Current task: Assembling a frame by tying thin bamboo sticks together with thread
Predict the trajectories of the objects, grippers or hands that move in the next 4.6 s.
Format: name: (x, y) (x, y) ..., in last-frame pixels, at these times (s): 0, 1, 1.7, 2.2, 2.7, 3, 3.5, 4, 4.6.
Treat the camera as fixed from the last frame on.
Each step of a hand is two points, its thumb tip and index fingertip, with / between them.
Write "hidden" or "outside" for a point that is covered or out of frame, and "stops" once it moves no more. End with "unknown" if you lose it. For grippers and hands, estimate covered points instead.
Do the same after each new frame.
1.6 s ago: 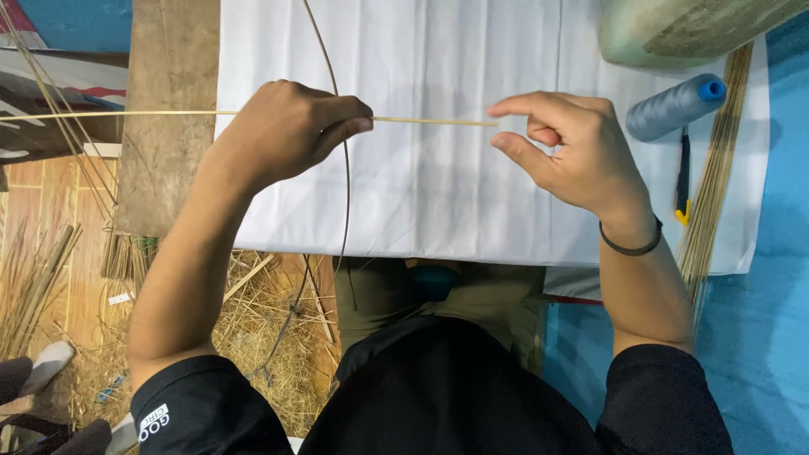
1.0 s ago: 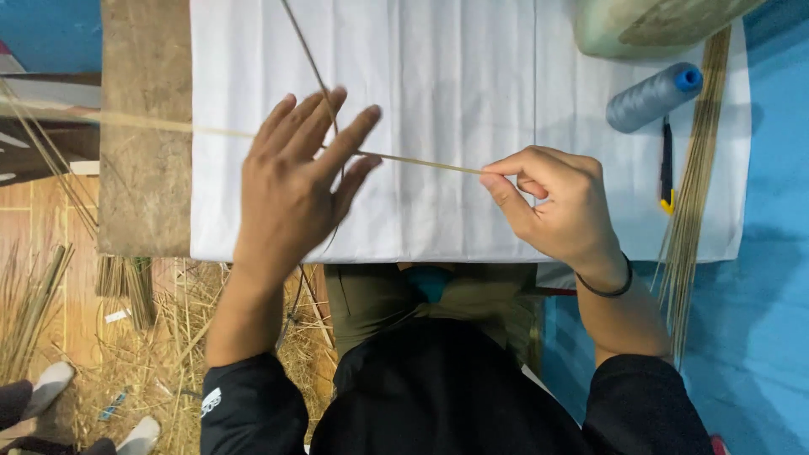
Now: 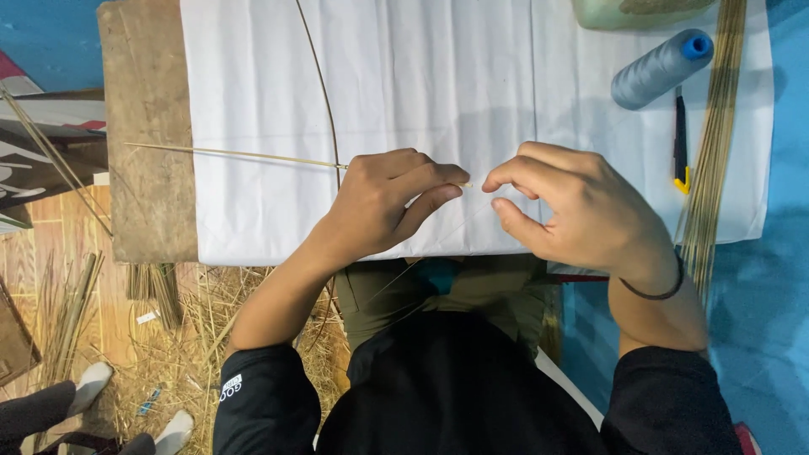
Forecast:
crossed bamboo stick frame: (338, 166) (345, 170) (344, 170) (344, 170) (335, 177) (341, 177) (342, 178) (343, 178) (320, 190)
thin thread strand: (487, 190) (479, 200) (479, 198) (478, 197) (485, 198) (471, 215) (470, 213) (470, 210) (475, 201)
left hand: (459, 188)/(465, 184) (461, 195)/(469, 195) (460, 193)/(468, 193) (461, 194)/(470, 193) (458, 201)/(466, 194) (449, 204)/(457, 208) (448, 204)/(456, 209) (450, 204)/(458, 209) (461, 209)/(452, 208)
right hand: (501, 198)/(491, 195) (485, 195)/(490, 189) (484, 195)/(488, 189) (482, 188)/(487, 188) (486, 196)/(492, 192) (475, 214)/(479, 203) (471, 209)/(478, 199) (472, 205)/(478, 197) (478, 193)/(476, 197)

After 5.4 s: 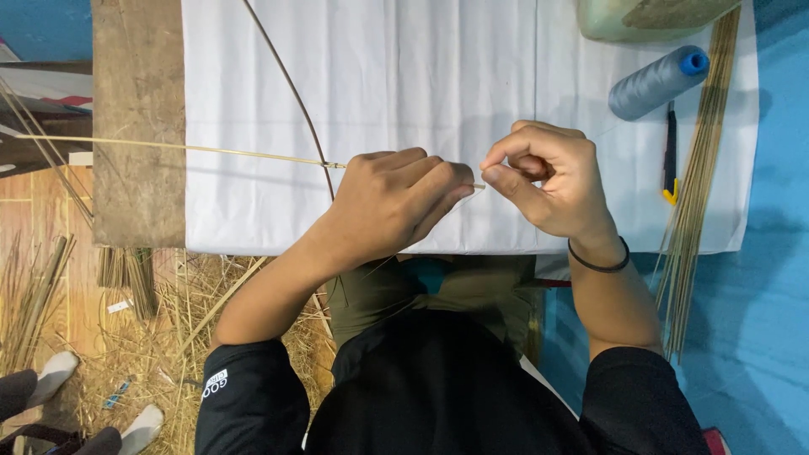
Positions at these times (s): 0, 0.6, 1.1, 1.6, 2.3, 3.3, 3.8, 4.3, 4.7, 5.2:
crossed bamboo stick frame: (325, 164) (316, 152) (341, 158) (345, 159) (344, 159) (319, 171) (294, 174) (310, 164) (315, 160) (322, 160)
thin thread strand: (482, 172) (496, 176) (469, 206) (462, 200) (462, 200) (476, 192) (465, 208) (465, 197) (443, 196) (440, 190)
left hand: (470, 184)/(453, 186) (461, 160)/(449, 163) (454, 190)/(461, 199) (453, 195)/(466, 200) (451, 193)/(464, 197) (467, 198)/(454, 200) (445, 175)/(450, 178) (445, 194)/(445, 200) (425, 194)/(438, 201) (427, 187)/(444, 189)
right hand: (485, 167)/(486, 169) (501, 172)/(503, 173) (479, 195)/(472, 196) (473, 188)/(471, 190) (476, 191)/(474, 192) (478, 186)/(476, 186) (471, 203)/(471, 205) (478, 187)/(474, 189) (458, 189)/(451, 186) (453, 185)/(449, 180)

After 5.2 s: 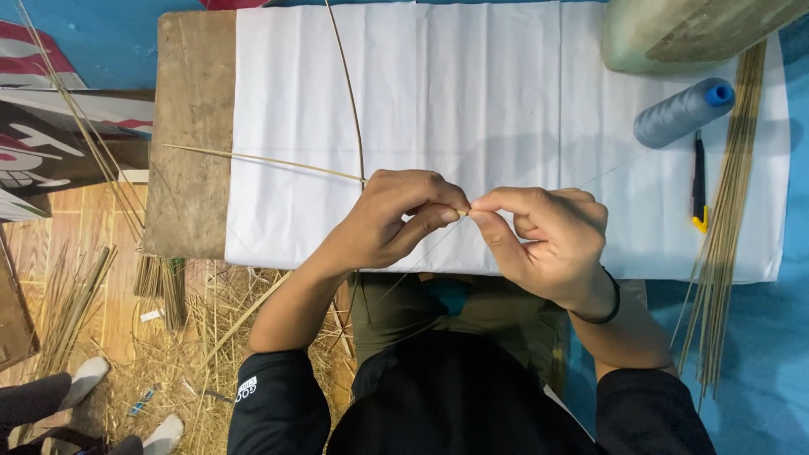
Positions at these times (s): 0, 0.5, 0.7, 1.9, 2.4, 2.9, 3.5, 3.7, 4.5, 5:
crossed bamboo stick frame: (363, 179) (364, 178) (363, 177) (358, 181) (351, 185) (345, 185) (340, 193) (343, 192) (348, 200) (352, 199)
thin thread strand: (470, 210) (472, 207) (475, 204) (492, 206) (492, 205) (499, 211) (484, 205) (485, 188) (479, 198) (486, 192)
left hand: (458, 207)/(474, 208) (460, 207)/(473, 208) (462, 211)/(471, 214) (473, 218)/(473, 229) (479, 201)/(481, 199) (477, 198)/(475, 204) (465, 189)/(462, 193) (469, 194)/(467, 197) (467, 194)/(470, 194) (472, 202)/(476, 198)
right hand: (483, 205)/(479, 201) (483, 202)/(482, 199) (485, 198)/(487, 198) (499, 200)/(495, 203) (492, 202)/(490, 207) (510, 209)/(504, 211) (493, 203)/(489, 207) (492, 189)/(488, 191) (483, 202)/(480, 207) (489, 193)/(482, 195)

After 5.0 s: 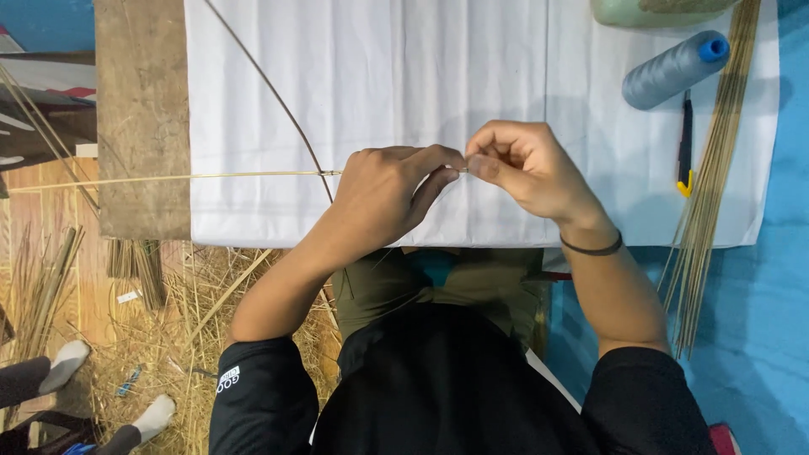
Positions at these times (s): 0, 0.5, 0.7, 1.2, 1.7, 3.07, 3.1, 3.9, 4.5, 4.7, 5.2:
crossed bamboo stick frame: (321, 173) (324, 175) (317, 176) (315, 175) (322, 177) (332, 173) (331, 173) (303, 163) (304, 175) (276, 170) (222, 135)
thin thread strand: (468, 162) (468, 168) (464, 173) (455, 186) (470, 137) (463, 136) (463, 136) (483, 197) (467, 203) (479, 186) (567, 166)
left hand: (453, 172)/(458, 168) (456, 166)/(463, 163) (449, 154)/(457, 154) (434, 142)/(446, 137) (445, 144)/(457, 136) (452, 145)/(462, 133) (450, 144)/(461, 134) (404, 111)/(416, 105) (374, 93)/(387, 84) (304, 57)/(317, 54) outside/(213, 5)
right hand: (471, 162)/(464, 165) (468, 168)/(462, 172) (467, 172)/(462, 176) (478, 195)/(463, 203) (474, 146)/(472, 121) (467, 139)/(467, 120) (467, 140)/(465, 121) (491, 191)/(499, 203) (480, 191)/(487, 208) (504, 191)/(493, 204) (577, 170)/(568, 167)

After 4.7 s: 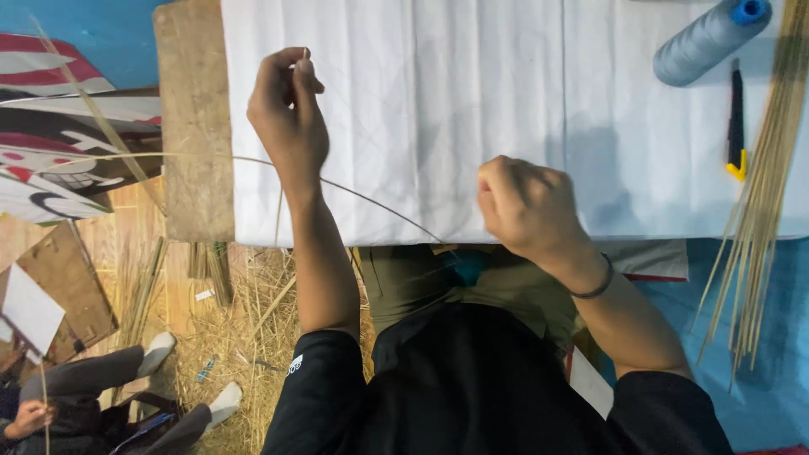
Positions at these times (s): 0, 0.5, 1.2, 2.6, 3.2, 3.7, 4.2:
crossed bamboo stick frame: (284, 168) (249, 142) (246, 129) (292, 163) (320, 117) (343, 87) (198, 93)
thin thread strand: (480, 174) (573, 149) hidden hidden hidden (566, 1) (504, 62)
left hand: (302, 64)/(315, 60) (233, 15)/(235, 29) (270, 24)/(280, 24) (405, 209)/(401, 151) (330, 177)/(242, 168) (314, 102)/(328, 96) (212, 112)/(227, 123)
right hand: (507, 178)/(494, 192) (583, 152)/(576, 150) (414, 188)/(406, 173) (410, 177)/(415, 184) (491, 150)/(491, 134) outside/(564, 3) (520, 49)/(512, 86)

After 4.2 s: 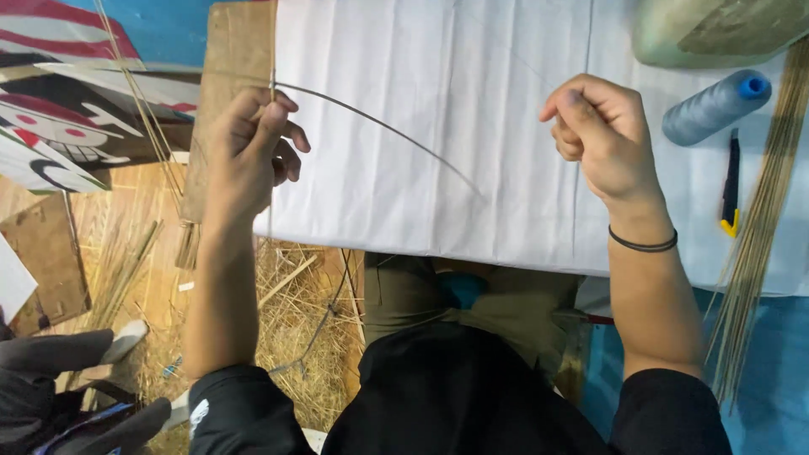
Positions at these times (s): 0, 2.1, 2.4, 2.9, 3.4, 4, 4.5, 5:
crossed bamboo stick frame: (273, 85) (289, 125) (280, 128) (280, 128) (285, 127) (268, 133) (261, 132) (252, 139)
thin thread strand: (546, 101) hidden (499, 87) (485, 110) (509, 126) (524, 145) (532, 165) (484, 133)
left hand: (279, 103)/(290, 116) (322, 173)/(295, 148) (336, 174)/(322, 164) (478, 146)/(483, 124) (476, 139)/(475, 145) (468, 143)/(464, 148) (474, 150)/(478, 130) (469, 156)/(470, 137)
right hand: (564, 92)/(549, 124) (700, 61)/(704, 60) (499, 89)/(494, 82) (489, 132)/(478, 117) (510, 126)/(510, 138) (535, 141)/(525, 144) (543, 162)/(534, 169) (492, 116)/(456, 139)

